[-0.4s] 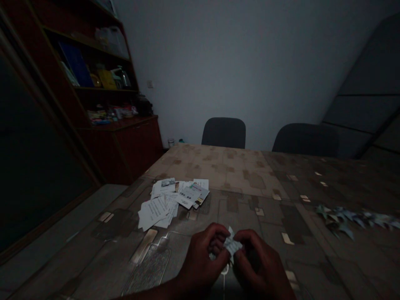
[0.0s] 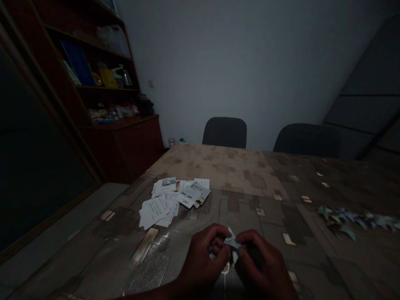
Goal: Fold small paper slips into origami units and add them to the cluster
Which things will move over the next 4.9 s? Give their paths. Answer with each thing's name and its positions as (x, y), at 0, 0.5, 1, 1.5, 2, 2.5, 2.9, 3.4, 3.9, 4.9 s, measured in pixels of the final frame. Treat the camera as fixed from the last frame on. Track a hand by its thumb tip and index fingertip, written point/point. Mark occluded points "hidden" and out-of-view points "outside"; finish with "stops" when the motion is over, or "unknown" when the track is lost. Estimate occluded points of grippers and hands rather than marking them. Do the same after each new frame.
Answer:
folded white paper slip: (233, 244) (234, 247) (235, 252) (237, 258) (238, 263) (237, 261) (234, 258) (233, 261) (232, 251) (233, 250)
left hand: (227, 249)/(230, 244) (229, 250)/(233, 247) (232, 238)/(235, 244) (236, 247)/(237, 247) (239, 255)/(236, 249) (242, 265)/(240, 252) (233, 263)/(244, 253) (232, 264)/(245, 254) (230, 263)/(233, 228) (227, 260)/(234, 228)
right hand: (240, 247)/(236, 248) (241, 249)/(236, 246) (243, 248)/(239, 251) (242, 249)/(241, 252) (245, 253)/(238, 252) (247, 252)/(241, 253) (238, 260)/(235, 254) (240, 258)/(236, 260) (238, 257)/(232, 256) (235, 255)/(231, 257)

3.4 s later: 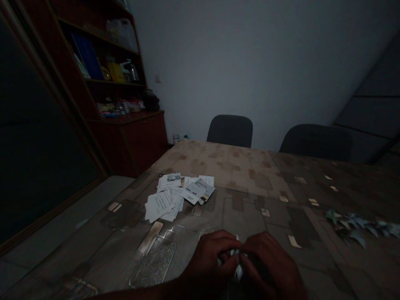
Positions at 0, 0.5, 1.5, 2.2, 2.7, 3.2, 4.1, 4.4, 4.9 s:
folded white paper slip: (237, 259) (236, 250) (237, 248) (237, 251) (237, 255) (238, 258) (240, 260) stops
left hand: (237, 262)/(250, 254) (234, 261)/(237, 227) (231, 258)/(239, 227) (230, 256)/(238, 255) (231, 253)/(236, 253) (236, 255)/(236, 257) (237, 255)/(234, 260) (238, 253)/(237, 255) (236, 254)/(238, 260)
right hand: (245, 257)/(241, 259) (243, 256)/(237, 254) (239, 254)/(235, 256) (244, 252)/(240, 257) (243, 253)/(241, 258) (245, 251)/(244, 257) (247, 248)/(245, 255) (246, 248)/(246, 257) (246, 255)/(240, 251)

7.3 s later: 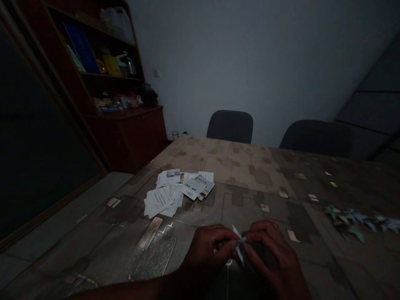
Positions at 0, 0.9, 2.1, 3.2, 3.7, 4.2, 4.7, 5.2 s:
folded white paper slip: (239, 245) (240, 249) (240, 257) (240, 252) (238, 250) (235, 253) (238, 252) (239, 255)
left hand: (236, 243)/(242, 248) (238, 250)/(243, 254) (236, 253)/(239, 260) (235, 245)/(233, 250) (237, 243)/(229, 247) (238, 244)/(233, 248) (240, 250)/(235, 248) (243, 250)/(236, 250)

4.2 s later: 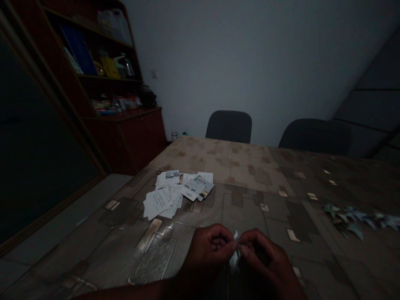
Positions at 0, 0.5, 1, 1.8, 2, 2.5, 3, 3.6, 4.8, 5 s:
folded white paper slip: (235, 253) (238, 252) (238, 256) (240, 260) (238, 258) (239, 261) (240, 258) (240, 253) (236, 242) (236, 245)
left hand: (237, 244)/(232, 248) (240, 251)/(235, 248) (243, 250)/(236, 250) (244, 259)/(237, 255) (242, 253)/(236, 253) (245, 255)/(237, 256) (245, 258)/(236, 257) (243, 252)/(235, 250) (237, 243)/(229, 238) (237, 243)/(228, 226)
right hand: (240, 246)/(240, 252) (241, 245)/(244, 254) (242, 242)/(240, 248) (242, 243)/(243, 252) (243, 243)/(241, 247) (241, 247)/(244, 256) (247, 242)/(248, 251) (247, 240)/(249, 251) (236, 249)/(242, 252) (235, 249)/(245, 256)

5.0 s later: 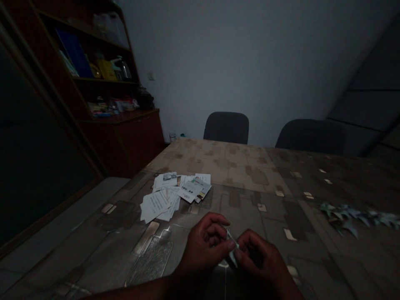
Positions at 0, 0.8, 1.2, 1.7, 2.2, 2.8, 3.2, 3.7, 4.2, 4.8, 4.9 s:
folded white paper slip: (233, 247) (239, 240) (238, 244) (237, 248) (238, 245) (237, 248) (237, 256) (235, 248) (236, 240) (235, 242) (236, 243)
left hand: (235, 245)/(226, 227) (240, 241)/(231, 235) (238, 240)/(229, 244) (237, 244)/(231, 249) (239, 244)/(229, 247) (239, 245)/(231, 251) (239, 245)/(233, 255) (237, 241)/(229, 251) (235, 239)/(229, 240) (240, 247)/(230, 248) (240, 247)/(230, 249)
right hand: (233, 251)/(242, 257) (244, 236)/(246, 241) (242, 235)/(242, 230) (241, 241)/(245, 246) (243, 242)/(241, 241) (241, 244)/(240, 246) (242, 240)/(243, 252) (239, 238)/(241, 247) (239, 238)/(244, 248) (239, 238)/(243, 250) (238, 241)/(244, 252)

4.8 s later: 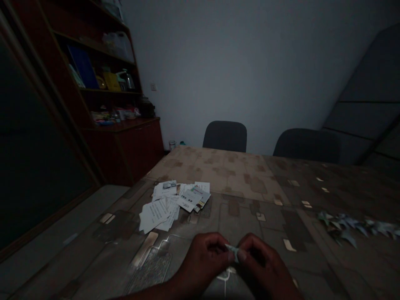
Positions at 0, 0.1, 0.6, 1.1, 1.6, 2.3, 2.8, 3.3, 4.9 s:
folded white paper slip: (234, 253) (235, 254) (235, 258) (234, 258) (237, 258) (232, 268) (233, 265) stops
left hand: (239, 258)/(229, 259) (239, 258)/(229, 260) (234, 252)/(228, 255) (234, 244)/(228, 250) (239, 255)/(229, 257) (222, 265)/(226, 265) (223, 275)/(228, 273) (222, 283)/(230, 279) (222, 282)/(225, 291)
right hand: (238, 249)/(243, 262) (237, 251)/(243, 264) (237, 254)/(244, 270) (236, 254)/(243, 267) (237, 248)/(243, 265) (240, 256)/(242, 262) (236, 252)/(238, 254) (235, 251)/(236, 254) (233, 257)/(236, 253)

